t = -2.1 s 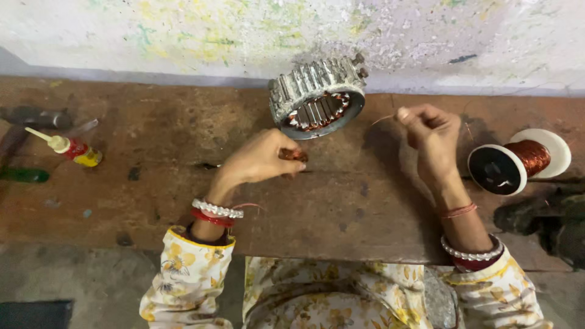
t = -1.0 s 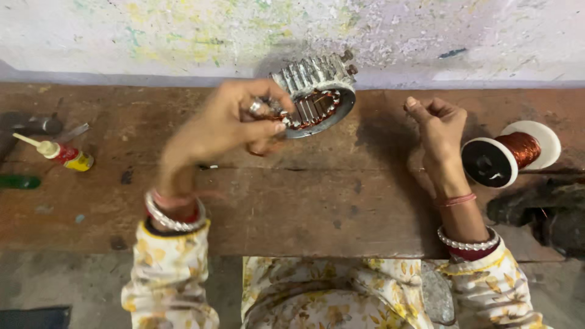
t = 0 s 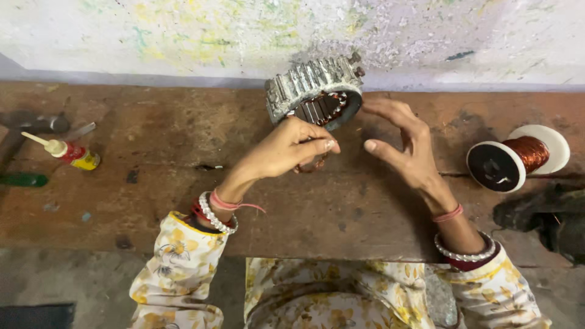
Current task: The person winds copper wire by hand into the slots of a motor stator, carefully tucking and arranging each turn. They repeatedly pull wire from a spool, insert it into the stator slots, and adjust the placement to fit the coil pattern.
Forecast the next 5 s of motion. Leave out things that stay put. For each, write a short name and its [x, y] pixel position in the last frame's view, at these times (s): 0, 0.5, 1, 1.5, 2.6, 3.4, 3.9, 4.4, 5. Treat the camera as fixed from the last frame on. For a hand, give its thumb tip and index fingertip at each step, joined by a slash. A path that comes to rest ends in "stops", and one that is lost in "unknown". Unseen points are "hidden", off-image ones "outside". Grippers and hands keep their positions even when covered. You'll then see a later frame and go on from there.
small coil of copper wire: [311, 162] [311, 190] [311, 219] [333, 171] [336, 149] [332, 149] [335, 177] [343, 173] [358, 166]
left hand: [330, 145]/[336, 151] [320, 155]/[310, 160] [333, 221]/[326, 229] [348, 149]/[352, 166] [337, 146]/[338, 131] [330, 152]/[332, 125] [339, 165]/[351, 130] [341, 185]/[349, 107] [348, 176]/[345, 103]
right hand: [371, 146]/[369, 114] [441, 102]/[440, 128] [428, 104]/[425, 115] [443, 95]/[441, 90] [393, 122]/[393, 123] [455, 89]/[447, 94] [433, 105]/[449, 76] [352, 150]/[354, 136] [379, 127]/[372, 132]

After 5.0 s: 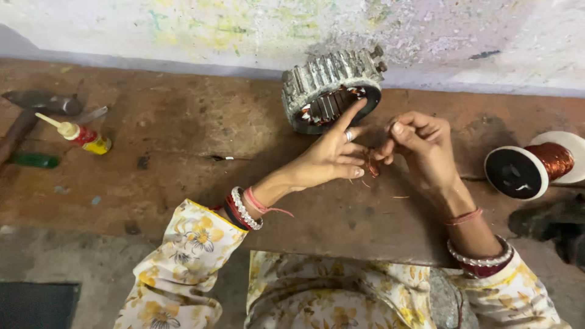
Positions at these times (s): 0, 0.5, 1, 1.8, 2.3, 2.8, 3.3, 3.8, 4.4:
small coil of copper wire: [372, 164] [374, 144] [341, 158] [345, 163] [365, 164] [362, 168] [362, 166] [374, 153] [364, 135]
left hand: [361, 173]/[363, 99] [343, 150]/[361, 102] [346, 160]/[363, 127] [349, 142]/[360, 112] [360, 146]/[365, 113] [360, 169]/[373, 120] [372, 183]/[365, 107] [361, 153]/[365, 121] [344, 146]/[345, 129]
right hand: [397, 125]/[389, 130] [403, 141]/[396, 147] [466, 100]/[453, 110] [424, 105]/[423, 97] [376, 138]/[365, 128] [378, 144]/[371, 139] [355, 159]/[356, 152] [406, 117]/[390, 126] [482, 89]/[457, 101]

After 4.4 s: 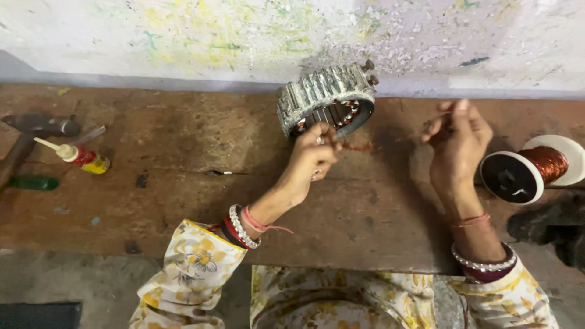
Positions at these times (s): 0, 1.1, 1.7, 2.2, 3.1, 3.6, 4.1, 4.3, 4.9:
small coil of copper wire: [355, 146] [349, 160] [349, 152] [353, 158] [361, 144] [372, 155] [367, 157] [371, 148] [358, 160]
left hand: [335, 157]/[336, 141] [333, 156]/[344, 165] [343, 148]/[347, 144] [346, 151]/[346, 152] [345, 149]/[348, 147] [352, 161]/[354, 160] [352, 157]/[352, 152] [350, 148]/[351, 145] [344, 150]/[354, 158]
right hand: [466, 99]/[443, 110] [477, 99]/[455, 108] [476, 95]/[450, 93] [384, 137]/[371, 143] [388, 143]/[373, 130] [368, 164]/[372, 142] [376, 153]/[375, 149] [384, 142]/[385, 136] [366, 152]/[366, 144]

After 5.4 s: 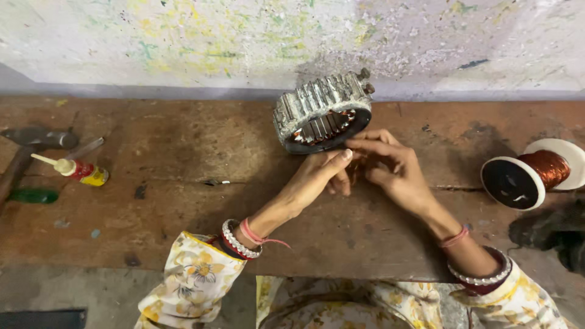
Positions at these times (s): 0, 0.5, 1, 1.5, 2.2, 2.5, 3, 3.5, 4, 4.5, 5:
small coil of copper wire: [356, 162] [348, 140] [327, 129] [332, 130] [340, 131] [340, 155] [336, 164] [330, 174] [324, 187] stops
white spool of copper wire: [539, 172] [539, 172] [539, 172] [539, 172] [539, 172] [539, 172] [539, 172] [509, 172] [388, 160] [397, 187] [437, 142]
left hand: [343, 152]/[356, 168] [336, 141]/[349, 134] [316, 134]/[333, 122] [326, 141]/[339, 134] [337, 149]/[342, 121] [344, 154]/[334, 154] [335, 150]/[320, 143] [338, 154]/[337, 140] [390, 180]/[390, 137] [391, 192]/[388, 135] [396, 178]/[402, 135]
right hand: [372, 171]/[352, 146] [411, 136]/[400, 152] [389, 157]/[383, 171] [465, 114]/[450, 126] [497, 105]/[484, 113] [442, 124]/[434, 127] [478, 198]/[487, 194] [519, 154]/[533, 151] [412, 144]/[422, 140] [419, 194]/[416, 162] [498, 132]/[444, 135]

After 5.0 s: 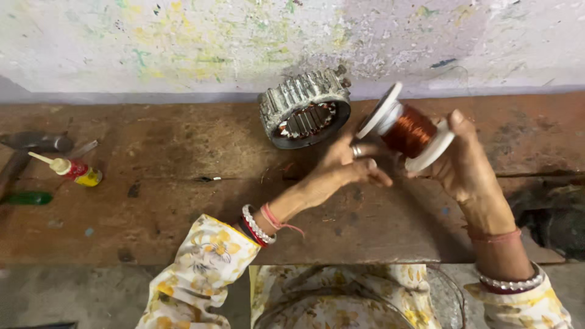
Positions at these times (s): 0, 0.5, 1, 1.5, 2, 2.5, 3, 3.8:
white spool of copper wire: [407, 130] [405, 129] [421, 148] [428, 191] [450, 126] [468, 97] [446, 180] [437, 190]
left hand: [370, 164]/[377, 127] [383, 168]/[388, 170] [376, 160]/[381, 167] [377, 168]/[379, 176] [387, 177]/[391, 186] [383, 179]/[382, 171] [369, 167]/[366, 158] [368, 164]/[363, 159]
right hand: [457, 117]/[414, 124] [440, 133]/[437, 123] [440, 152]/[449, 132] [457, 177]/[420, 162] [505, 104]/[458, 109] [455, 119]/[492, 84] [484, 159]/[444, 145] [456, 184]/[426, 165]

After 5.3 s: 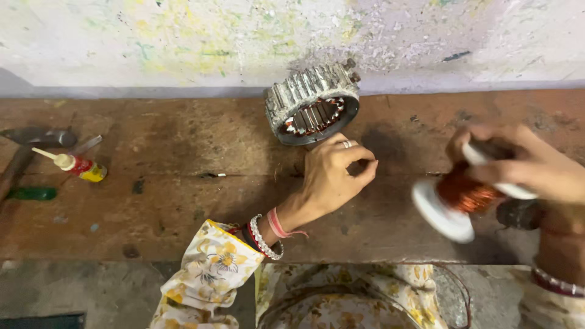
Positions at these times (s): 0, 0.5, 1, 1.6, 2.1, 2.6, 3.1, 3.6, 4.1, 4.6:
white spool of copper wire: [467, 190] [453, 108] [424, 149] [422, 147] [415, 173] [398, 187] [385, 181] [367, 165] [368, 158] [398, 121]
left hand: [374, 164]/[370, 159] [380, 167]/[388, 158] [343, 155]/[360, 150] [357, 142]/[362, 135] [362, 149]/[365, 147] [376, 162]/[387, 148] [399, 202]/[381, 126] [378, 178]/[361, 127] [386, 178]/[354, 115] [394, 181]/[337, 118]
right hand: [452, 159]/[453, 154] [516, 99]/[470, 90] [431, 150]/[439, 127] [419, 152]/[430, 129] [416, 179]/[422, 152] [390, 165]/[387, 147] [382, 169]/[379, 154] [422, 158]/[421, 145] [406, 161]/[417, 110] [415, 138]/[423, 79]

